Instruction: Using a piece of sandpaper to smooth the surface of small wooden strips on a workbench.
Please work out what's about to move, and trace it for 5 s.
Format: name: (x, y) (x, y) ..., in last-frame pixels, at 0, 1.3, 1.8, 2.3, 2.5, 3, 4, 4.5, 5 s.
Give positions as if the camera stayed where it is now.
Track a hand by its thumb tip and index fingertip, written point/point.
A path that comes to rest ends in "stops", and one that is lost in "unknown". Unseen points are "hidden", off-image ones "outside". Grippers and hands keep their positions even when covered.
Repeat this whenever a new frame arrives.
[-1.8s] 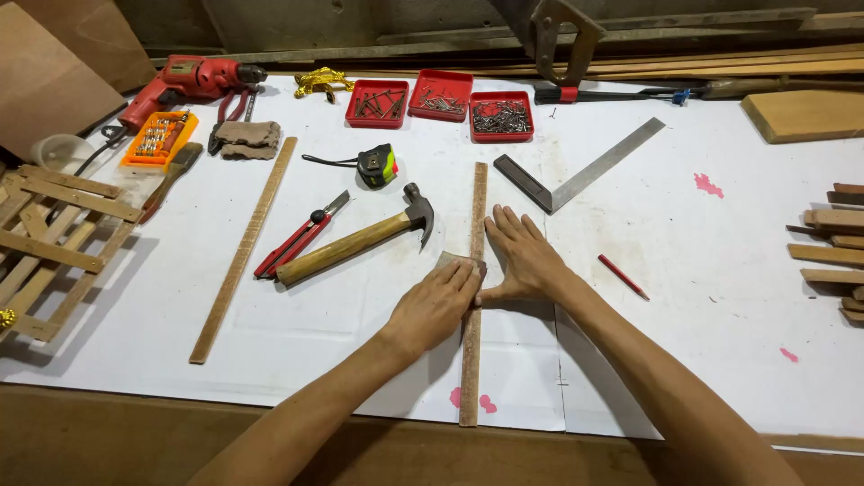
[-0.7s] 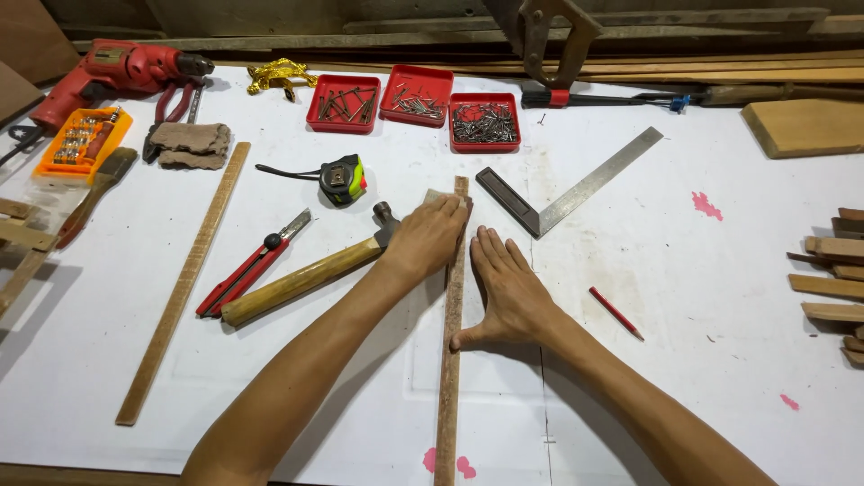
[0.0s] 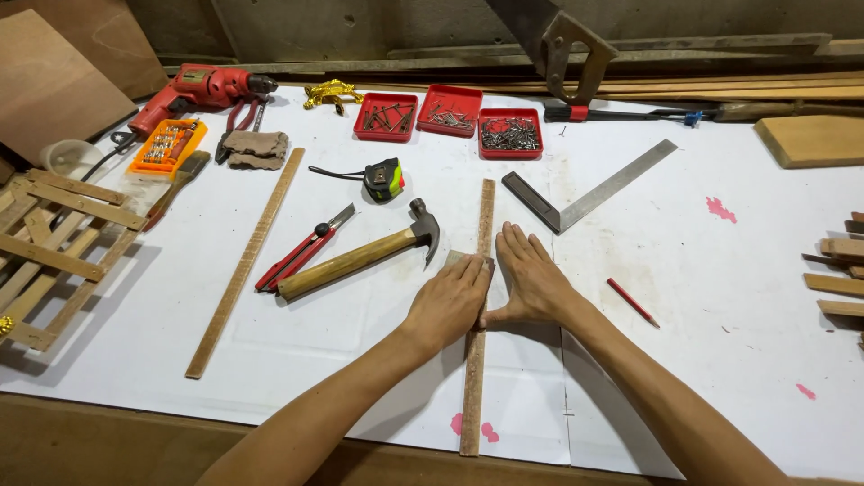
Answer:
folded piece of sandpaper: (468, 267) (465, 293) (475, 219) (473, 204) (467, 245) (467, 278) (469, 251) (468, 284) (475, 200)
left hand: (482, 313)/(483, 261) (474, 323)/(481, 291) (483, 233)/(488, 212) (480, 216)/(485, 197) (476, 263)/(483, 237) (479, 314)/(480, 273) (477, 273)/(484, 245) (480, 316)/(480, 280) (484, 211)/(488, 193)

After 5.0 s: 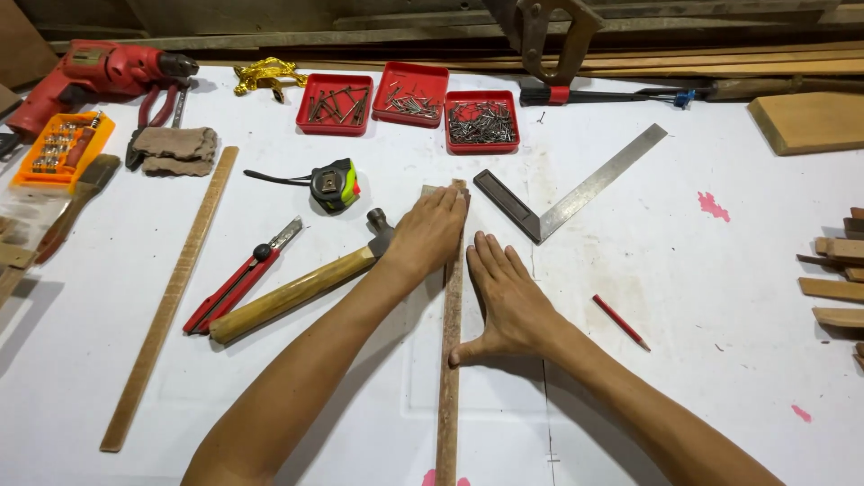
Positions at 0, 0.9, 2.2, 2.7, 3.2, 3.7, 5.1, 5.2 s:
folded piece of sandpaper: (443, 201) (432, 326) (468, 236) (549, 321) (556, 352) stops
left hand: (452, 217)/(456, 194) (446, 358)/(450, 322) (459, 259)/(477, 232) (542, 377)/(559, 327) (547, 399)/(544, 334) (451, 308)/(444, 296) (446, 305)/(441, 293) (444, 301)/(435, 289)
right hand: (452, 367)/(476, 247) (457, 360)/(464, 249) (470, 316)/(489, 239) (577, 335)/(576, 293) (584, 342)/(581, 308) (483, 317)/(471, 292) (464, 323)/(455, 282) (462, 322)/(452, 282)

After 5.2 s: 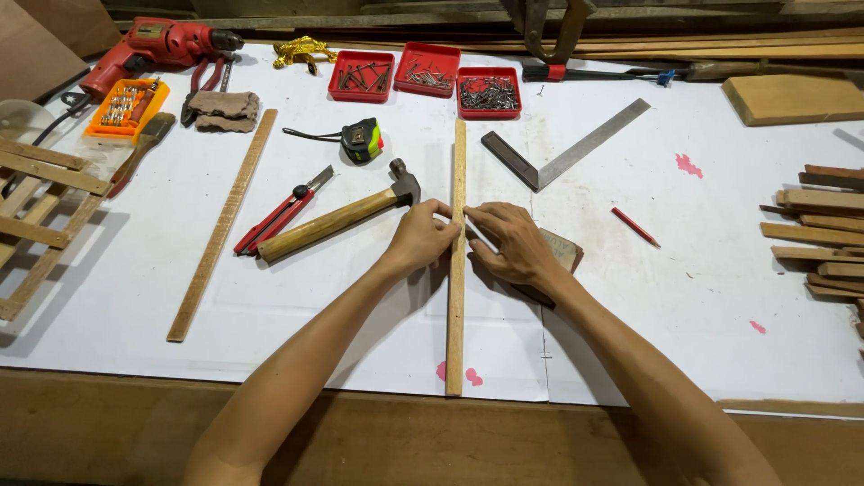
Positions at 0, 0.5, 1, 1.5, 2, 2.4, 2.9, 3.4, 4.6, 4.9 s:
thin wooden strip: (458, 252) (455, 208) (414, 215) (456, 227) (477, 261) (471, 268) stops
left hand: (459, 225)/(451, 219) (427, 208)/(423, 179) (388, 214)/(386, 211) (438, 239)/(442, 234) (475, 267)/(470, 266) (470, 270)/(464, 274) (468, 280)/(454, 259) (468, 280)/(461, 255) (551, 272)/(539, 249) (557, 267)/(547, 242)
right hand: (474, 243)/(467, 210) (451, 213)/(442, 201) (424, 225)/(422, 214) (475, 220)/(478, 186) (478, 259)/(478, 211) (479, 274)/(478, 221) (472, 275)/(472, 229) (471, 279)/(477, 232) (546, 328)/(571, 228) (551, 309)/(569, 228)

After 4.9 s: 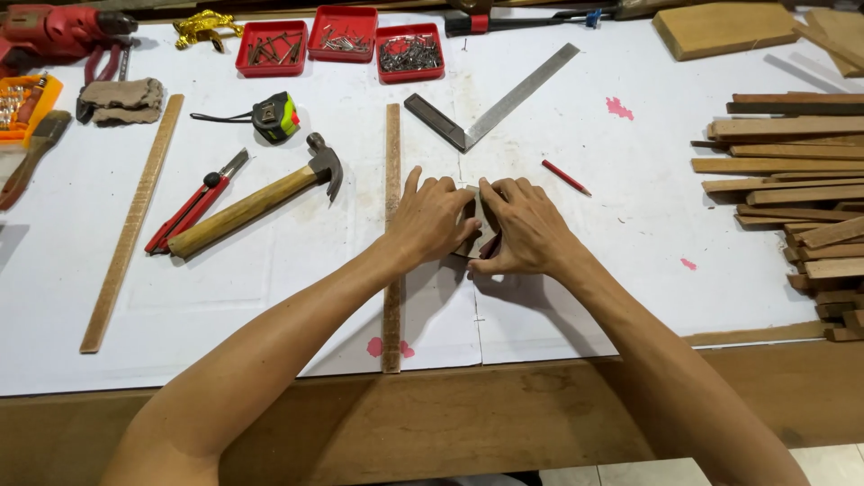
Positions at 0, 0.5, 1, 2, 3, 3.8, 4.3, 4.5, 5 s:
folded piece of sandpaper: (479, 229) (404, 189) (356, 222) (356, 157) (348, 183) (355, 126) (343, 228) (344, 216) (352, 99)
left hand: (478, 225)/(468, 201) (403, 211)/(413, 177) (380, 251)/(376, 229) (388, 194)/(387, 155) (389, 220)/(378, 177) (386, 165)/(390, 130) (384, 250)/(382, 219) (390, 240)/(382, 207) (381, 135)/(383, 104)
right hand: (475, 268)/(487, 183) (406, 225)/(413, 139) (397, 272)/(395, 211) (389, 256)/(397, 141) (393, 259)/(398, 157) (391, 249)/(405, 146) (399, 256)/(397, 157) (397, 256)/(395, 158) (386, 243)/(402, 143)

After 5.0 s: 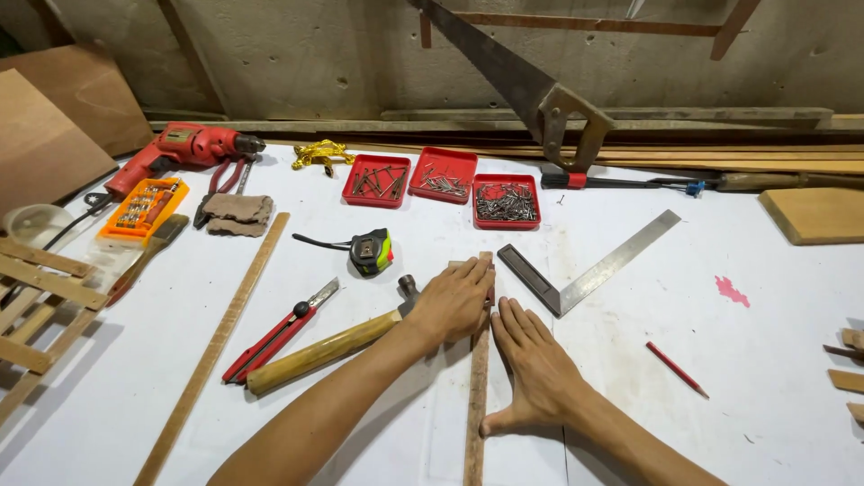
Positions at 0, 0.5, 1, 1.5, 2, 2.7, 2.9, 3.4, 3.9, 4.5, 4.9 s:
folded piece of sandpaper: (470, 281) (470, 307) (465, 399) (460, 310) (461, 312) (460, 363) (464, 331) (472, 283) (464, 363) (475, 271) (471, 334)
thin wooden strip: (478, 394) (477, 405) (480, 414) (477, 372) (479, 373) (478, 401) (479, 397) (482, 392) (478, 408) (483, 388) (482, 403)
left hand: (482, 301)/(488, 269) (483, 336)/(488, 298) (482, 428)/(485, 386) (475, 332)/(480, 291) (482, 343)/(478, 304) (483, 392)/(479, 351) (484, 355)/(484, 317) (487, 307)/(491, 274) (486, 390)/(485, 353) (487, 293)/(492, 267) (484, 365)/(489, 323)
right hand: (482, 434)/(505, 314) (478, 438)/(506, 316) (494, 435)/(494, 320) (484, 354)/(493, 300) (484, 347)/(484, 288) (485, 387)/(496, 293) (483, 385)/(500, 291) (484, 391)/(510, 288) (485, 390)/(497, 294) (483, 394)/(511, 287) (487, 398)/(496, 296)

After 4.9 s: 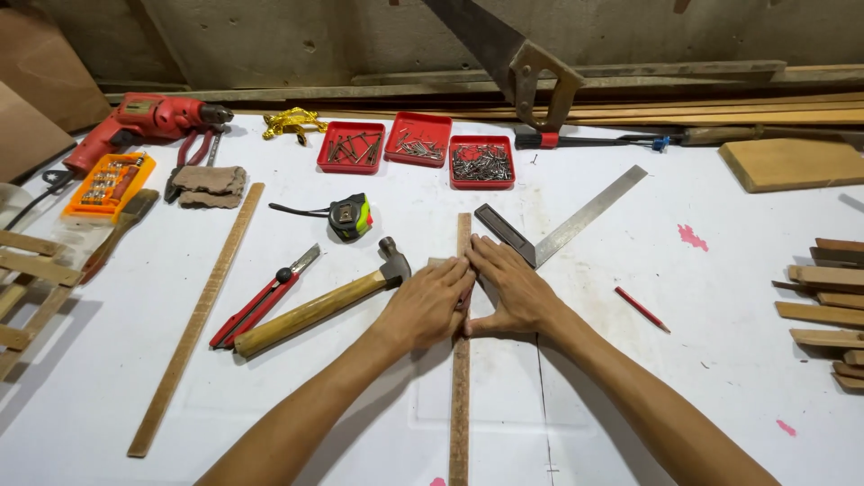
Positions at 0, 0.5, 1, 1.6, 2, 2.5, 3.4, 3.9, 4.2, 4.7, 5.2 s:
folded piece of sandpaper: (450, 281) (447, 290) (452, 225) (447, 338) (445, 297) (452, 232) (450, 308) (453, 227) (453, 234) (450, 322) (451, 297)
left hand: (462, 309)/(467, 270) (470, 320)/(465, 279) (465, 248)/(468, 214) (466, 369)/(467, 329) (469, 319)/(462, 288) (469, 251)/(469, 226) (470, 332)/(465, 301) (467, 244)/(469, 225) (464, 255)/(468, 233) (458, 351)/(466, 322) (470, 322)/(466, 293)
right hand: (466, 339)/(473, 246) (466, 329)/(470, 252) (466, 329)/(483, 235) (485, 296)/(476, 251) (469, 329)/(478, 254) (466, 334)/(484, 241) (471, 337)/(478, 243) (465, 340)/(485, 239) (466, 339)/(485, 237) (485, 313)/(469, 251) (480, 311)/(473, 244)

